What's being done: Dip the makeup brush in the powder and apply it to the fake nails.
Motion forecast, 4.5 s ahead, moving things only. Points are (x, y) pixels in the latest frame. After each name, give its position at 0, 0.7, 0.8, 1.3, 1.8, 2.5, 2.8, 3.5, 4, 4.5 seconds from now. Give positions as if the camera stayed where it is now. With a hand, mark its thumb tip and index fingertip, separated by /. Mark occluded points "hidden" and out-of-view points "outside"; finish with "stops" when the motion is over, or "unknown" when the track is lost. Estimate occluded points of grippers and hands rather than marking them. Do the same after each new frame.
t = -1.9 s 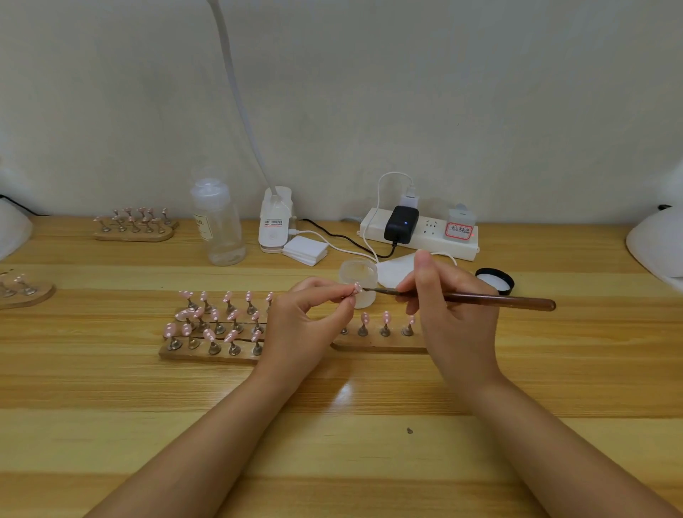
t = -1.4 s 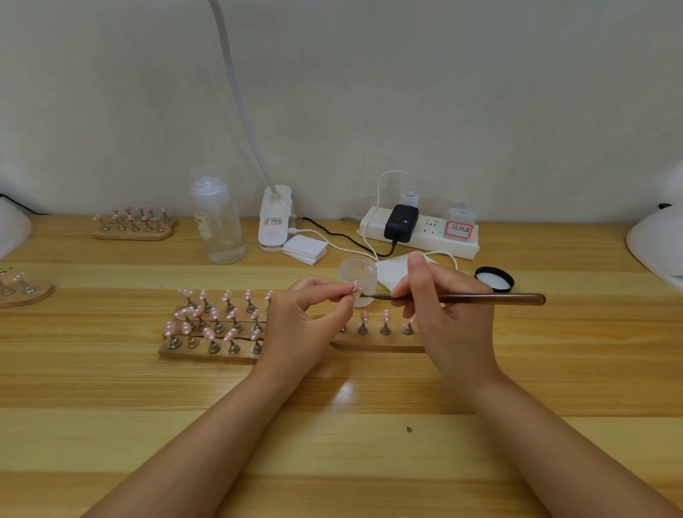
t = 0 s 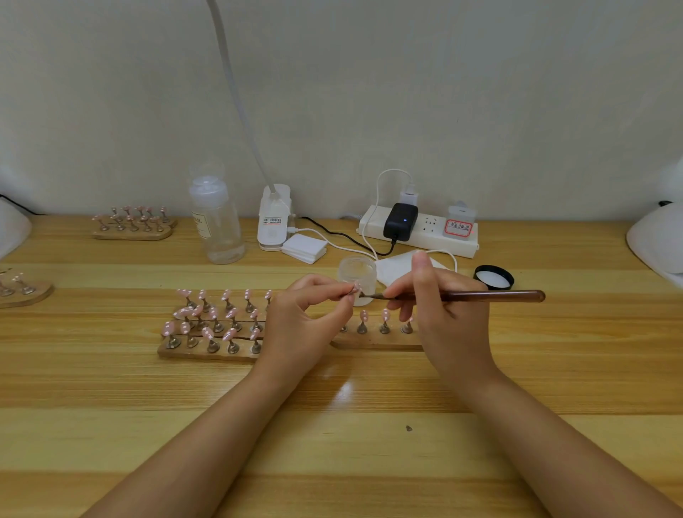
left hand: (353, 297)/(363, 279) (353, 296)/(363, 279) (353, 296)/(364, 280) (354, 296)/(364, 279) (353, 298)/(364, 281) (359, 300)/(360, 294) stops

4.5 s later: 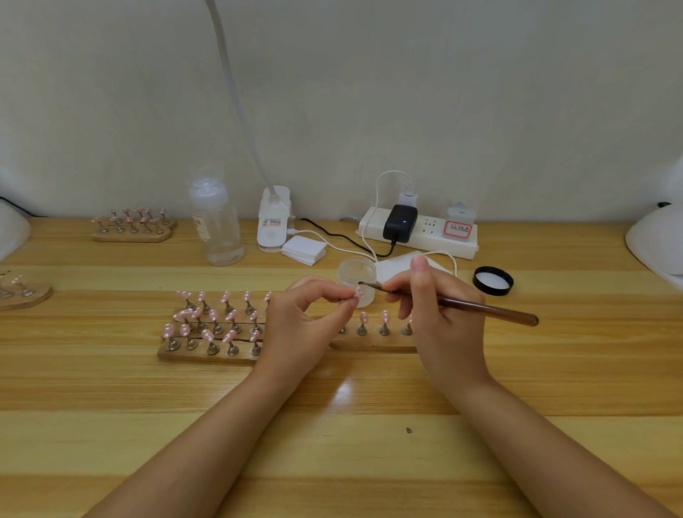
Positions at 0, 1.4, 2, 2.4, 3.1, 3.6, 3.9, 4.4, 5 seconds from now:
brown-handled makeup brush: (449, 302) (454, 301) (474, 293) (411, 310) (413, 311) (490, 316) (480, 327) (485, 327) (460, 338)
rounded wooden holder with fake nails: (377, 340) (377, 340) (377, 340) (377, 340) (377, 340) (377, 340) (377, 340) (389, 337) (392, 324)
pink fake nail on metal stand: (356, 294) (355, 292) (356, 289) (363, 295) (367, 289) (439, 297) (430, 321) (430, 323) (436, 311)
left hand: (357, 300)/(362, 293) (358, 300)/(362, 291) (357, 298)/(364, 286) (366, 306)/(373, 285) (374, 310)/(379, 285) (389, 334)/(375, 278) (382, 339)/(373, 283) (386, 354)/(378, 285) (388, 349)/(374, 277)
right hand: (413, 253)/(381, 286) (426, 255)/(388, 289) (458, 243)/(403, 268) (355, 302)/(364, 269) (360, 292)/(367, 271) (427, 302)/(438, 284) (423, 320)/(434, 302) (435, 320)/(440, 297) (464, 324)/(433, 275)

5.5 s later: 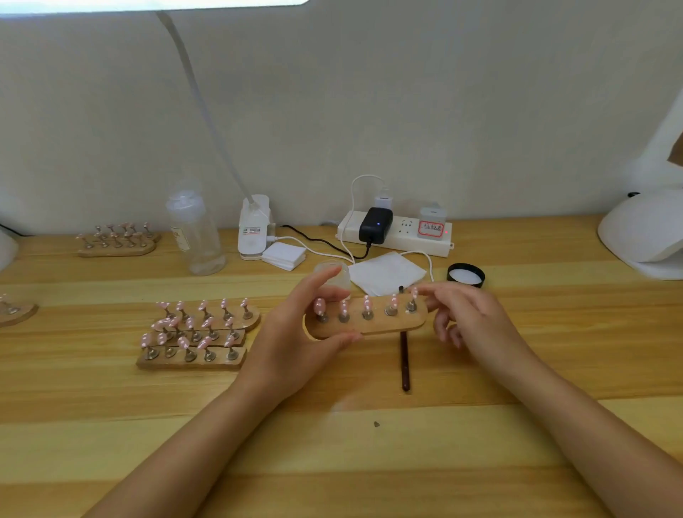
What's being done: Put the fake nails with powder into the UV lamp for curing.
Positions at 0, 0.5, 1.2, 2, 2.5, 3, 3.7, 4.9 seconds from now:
rounded wooden holder with fake nails: (367, 317) (508, 236) outside outside outside outside outside outside
pink fake nail on metal stand: (413, 300) (556, 228) outside outside hidden hidden hidden hidden
left hand: (363, 340)/(349, 264) (501, 249)/(444, 186) (673, 249)/outside (659, 257)/(677, 256) (641, 253)/(660, 250) (636, 255)/(656, 248) outside outside
right hand: (433, 285)/(406, 285) (552, 226)/(538, 228) outside outside outside outside outside outside

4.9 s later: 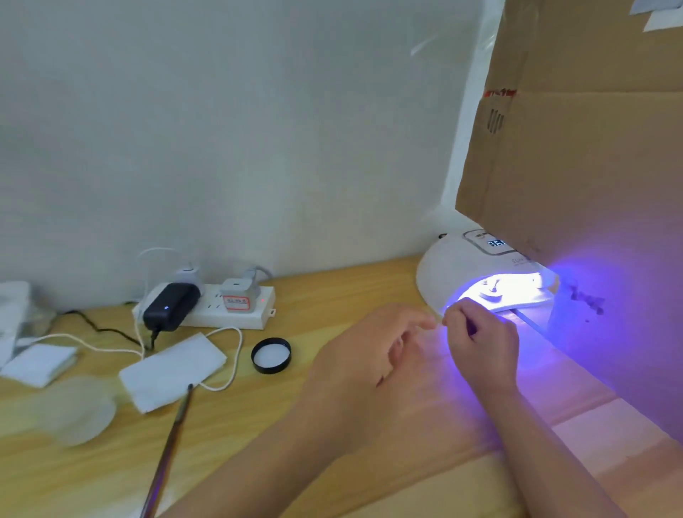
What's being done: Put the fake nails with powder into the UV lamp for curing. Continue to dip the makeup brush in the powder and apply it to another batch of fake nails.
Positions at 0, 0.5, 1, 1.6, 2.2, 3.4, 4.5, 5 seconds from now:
brown-handled makeup brush: (169, 449) (169, 449) (176, 466) (132, 422) outside (153, 413) (72, 346) (135, 322)
left hand: (423, 343)/(443, 324) (20, 482)/outside outside/(14, 517) outside outside outside (12, 498)/outside outside
right hand: (459, 318)/(456, 334) (359, 349)/(358, 364) (185, 424)/(149, 425) (77, 385)/(61, 386) outside (116, 343)/(48, 389) outside/(43, 381) (83, 305)/(97, 349)

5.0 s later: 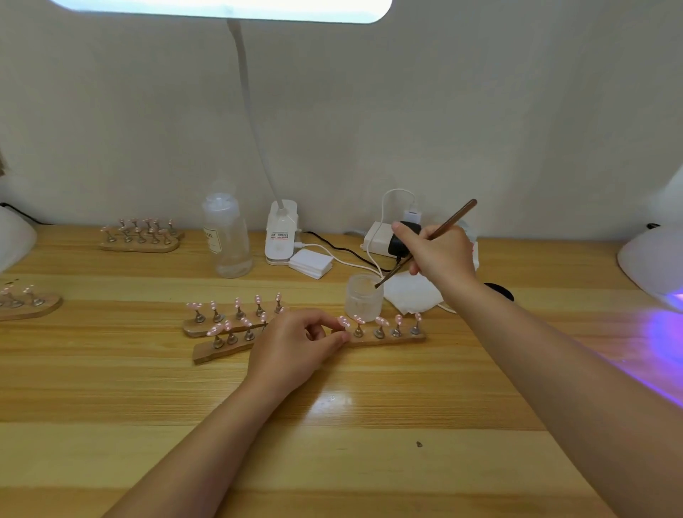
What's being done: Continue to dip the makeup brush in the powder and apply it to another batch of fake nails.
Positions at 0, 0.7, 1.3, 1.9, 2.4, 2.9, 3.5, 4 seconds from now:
brown-handled makeup brush: (429, 240) (466, 270) (442, 357) (423, 353) (425, 355) (438, 353) (438, 349) (427, 344)
left hand: (350, 331)/(347, 331) (350, 330)/(349, 335) (351, 332)/(354, 328) (348, 332)/(357, 324) stops
right hand: (396, 219)/(411, 253) (449, 220)/(420, 258) (403, 307)/(377, 334) (387, 309)/(359, 329) (389, 311)/(361, 332) (409, 304)/(371, 330) (409, 304)/(368, 338) (402, 295)/(362, 321)

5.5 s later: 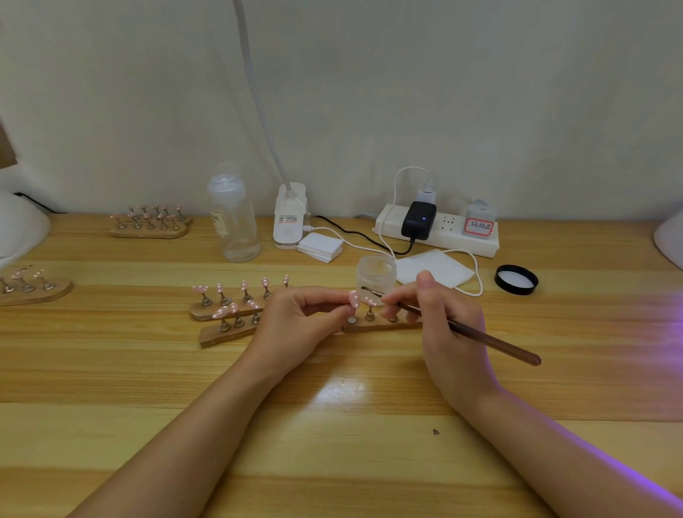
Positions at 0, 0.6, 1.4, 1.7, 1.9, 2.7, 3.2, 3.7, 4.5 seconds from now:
brown-handled makeup brush: (451, 325) (460, 331) (452, 331) (435, 326) (445, 331) (453, 330) (444, 323) (451, 327) (446, 322)
right hand: (422, 272)/(379, 301) (425, 279)/(384, 310) (417, 278)/(381, 309) (398, 276)/(365, 300) (410, 281)/(375, 314) (421, 283)/(379, 320) (411, 276)/(372, 307) (421, 277)/(377, 308) (415, 271)/(378, 302)

